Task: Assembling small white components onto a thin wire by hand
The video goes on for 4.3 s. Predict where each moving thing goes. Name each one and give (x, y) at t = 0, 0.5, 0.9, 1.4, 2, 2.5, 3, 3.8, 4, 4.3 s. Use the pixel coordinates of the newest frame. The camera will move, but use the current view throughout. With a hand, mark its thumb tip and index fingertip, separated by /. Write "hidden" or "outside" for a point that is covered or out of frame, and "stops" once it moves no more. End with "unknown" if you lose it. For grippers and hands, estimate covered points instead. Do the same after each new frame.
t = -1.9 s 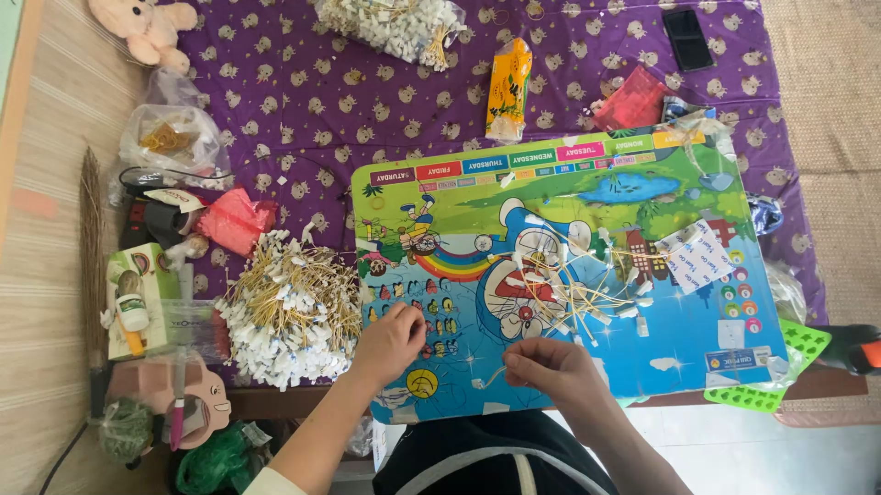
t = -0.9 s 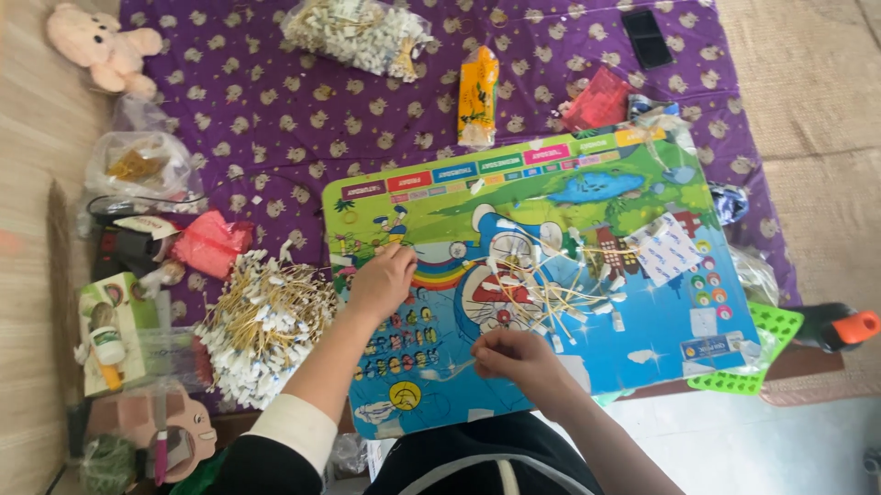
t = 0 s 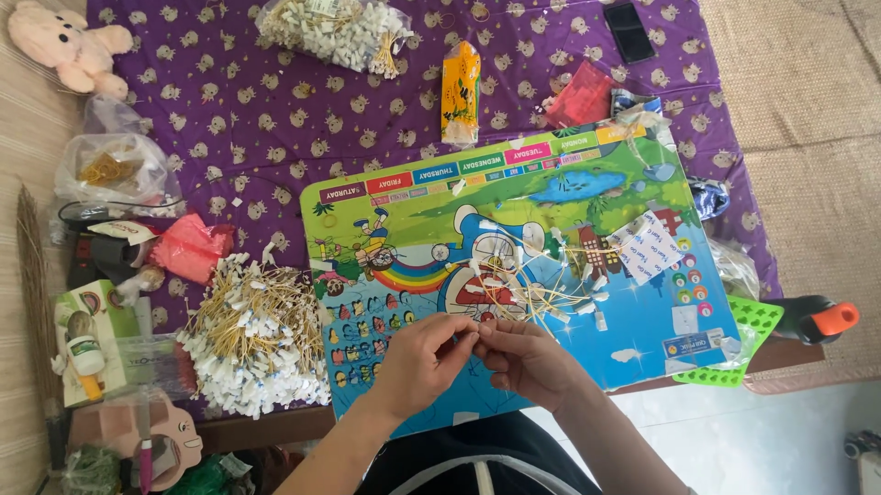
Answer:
small bunch of wires with white connectors: hidden hidden hidden hidden hidden hidden hidden (376, 302) (413, 314) (416, 318)
left hand: (474, 337)/(478, 330) (463, 326)/(470, 321) (447, 309)/(450, 304) (525, 304)/(535, 291) (521, 318)/(532, 311) (517, 325)/(524, 311) (501, 338)/(506, 309) (388, 310)/(390, 309) (416, 318)/(415, 319) (423, 315)/(416, 318)
right hand: (482, 331)/(471, 335) (552, 255)/(547, 242) (559, 254)/(564, 259) (526, 312)/(532, 292) (536, 318)/(523, 321) (527, 313)/(517, 325) (507, 338)/(499, 337) (576, 237)/(576, 242) (621, 223)/(616, 211) (565, 286)/(564, 285)

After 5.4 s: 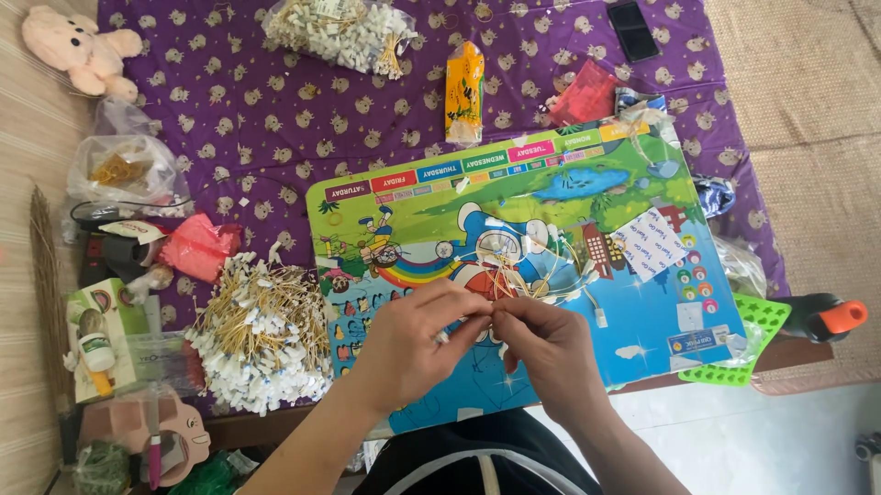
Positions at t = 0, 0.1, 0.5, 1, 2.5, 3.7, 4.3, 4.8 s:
small bunch of wires with white connectors: (442, 336) (437, 333) (430, 333) (429, 339) (415, 342) (357, 292) (365, 318) (391, 314)
left hand: (488, 322)/(491, 309) (487, 324)/(495, 306) (485, 325)/(489, 322) (487, 338)/(493, 333) (475, 346)/(486, 345) (386, 282)/(394, 301) (378, 330)/(379, 329) (387, 321)/(385, 319)
right hand: (499, 314)/(483, 320) (496, 316)/(479, 317) (498, 328)/(486, 312) (502, 337)/(493, 338) (494, 347)/(483, 351) (538, 272)/(535, 273) (487, 269)/(488, 263) (549, 272)/(541, 271)

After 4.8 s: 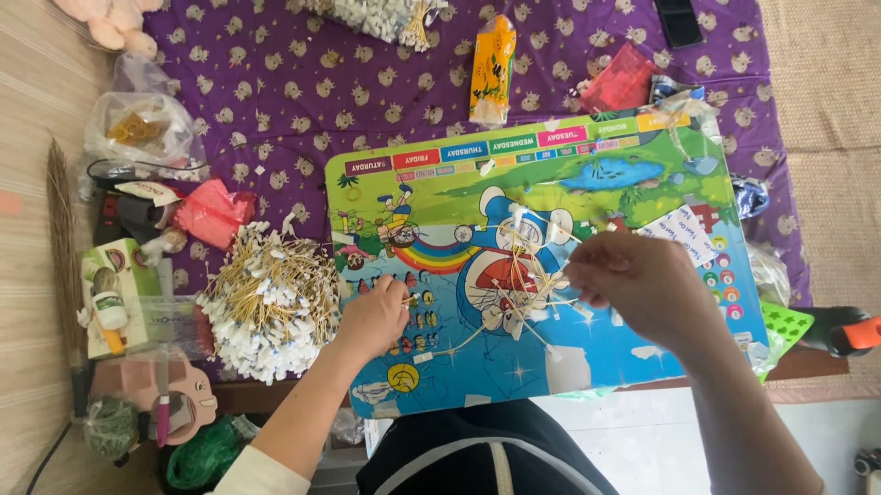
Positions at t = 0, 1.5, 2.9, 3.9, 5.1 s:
small bunch of wires with white connectors: (406, 298) (462, 352) (381, 313) (393, 292) (405, 307)
left hand: (401, 306)/(399, 303) (494, 346)/(501, 331) (391, 322)/(391, 322) (392, 300)/(392, 296) (408, 307)/(406, 308)
right hand: (581, 269)/(571, 267) (511, 336)/(499, 342) (483, 240)/(478, 226) (567, 271)/(559, 263) (513, 300)/(505, 299)

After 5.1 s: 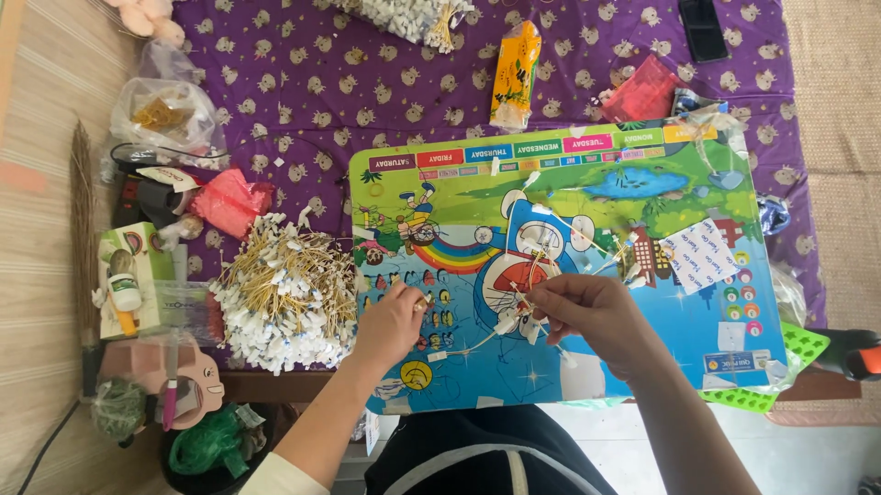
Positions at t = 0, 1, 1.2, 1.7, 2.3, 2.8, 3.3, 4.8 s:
small bunch of wires with white connectors: (420, 302) (439, 306) (446, 311) (456, 318) (468, 326) (464, 318) (390, 290) (454, 275)
left hand: (423, 303)/(421, 304) (468, 302)/(467, 316) (482, 307)/(486, 308) (487, 323)/(499, 314) (493, 322)/(509, 320) (483, 349)/(486, 341) (399, 300)/(401, 307) (489, 277)/(495, 271)
right hand: (536, 300)/(527, 299) (468, 312)/(461, 312) (485, 311)/(478, 310) (499, 323)/(487, 308) (507, 328)/(492, 331) (494, 346)/(483, 352) (504, 255)/(510, 257) (501, 287)/(484, 284)

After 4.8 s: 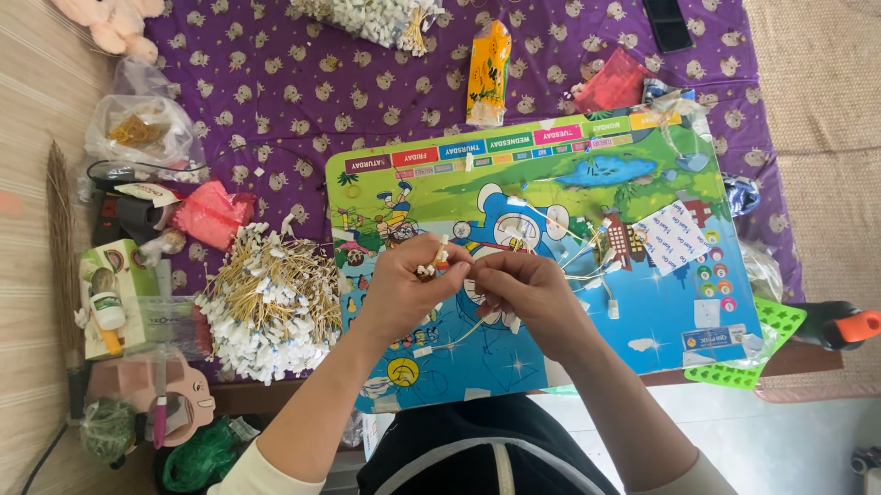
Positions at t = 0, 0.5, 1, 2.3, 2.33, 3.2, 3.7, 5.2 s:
small bunch of wires with white connectors: (432, 264) (455, 280) (456, 295) (413, 294) (412, 292) (431, 292) (440, 288) (393, 275)
left hand: (467, 264)/(472, 258) (476, 275)/(479, 272) (479, 279)/(484, 276) (409, 299)/(406, 301) (409, 296)/(407, 299) (480, 280)/(482, 278) (480, 288)/(489, 281) (397, 282)/(398, 284)
right hand: (480, 274)/(464, 272) (495, 276)/(481, 275) (493, 279)/(478, 279) (577, 213)/(578, 209) (570, 213)/(570, 207) (483, 274)/(471, 278) (493, 292)/(488, 260) (598, 212)/(597, 208)

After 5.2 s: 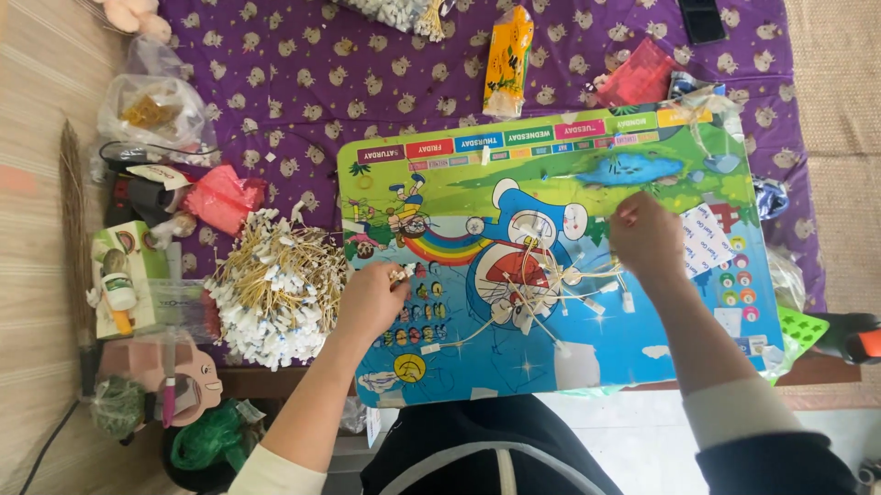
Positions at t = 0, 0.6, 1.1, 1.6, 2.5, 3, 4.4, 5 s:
small bunch of wires with white connectors: (402, 275) (424, 277) (451, 295) (464, 317) (474, 297) (384, 262) (526, 319) (532, 371)
left hand: (406, 282)/(406, 284) (434, 286)/(434, 293) (488, 290)/(500, 281) (478, 310)/(497, 293) (492, 321)/(511, 295) (406, 266)/(404, 284) (550, 330)/(549, 341) (560, 371)/(562, 367)
right hand: (618, 217)/(616, 212) (582, 244)/(580, 233) (495, 285)/(485, 288) (505, 308)/(492, 309) (496, 312)/(485, 318) (546, 272)/(561, 270) (576, 340)/(557, 342) (584, 359)/(562, 350)

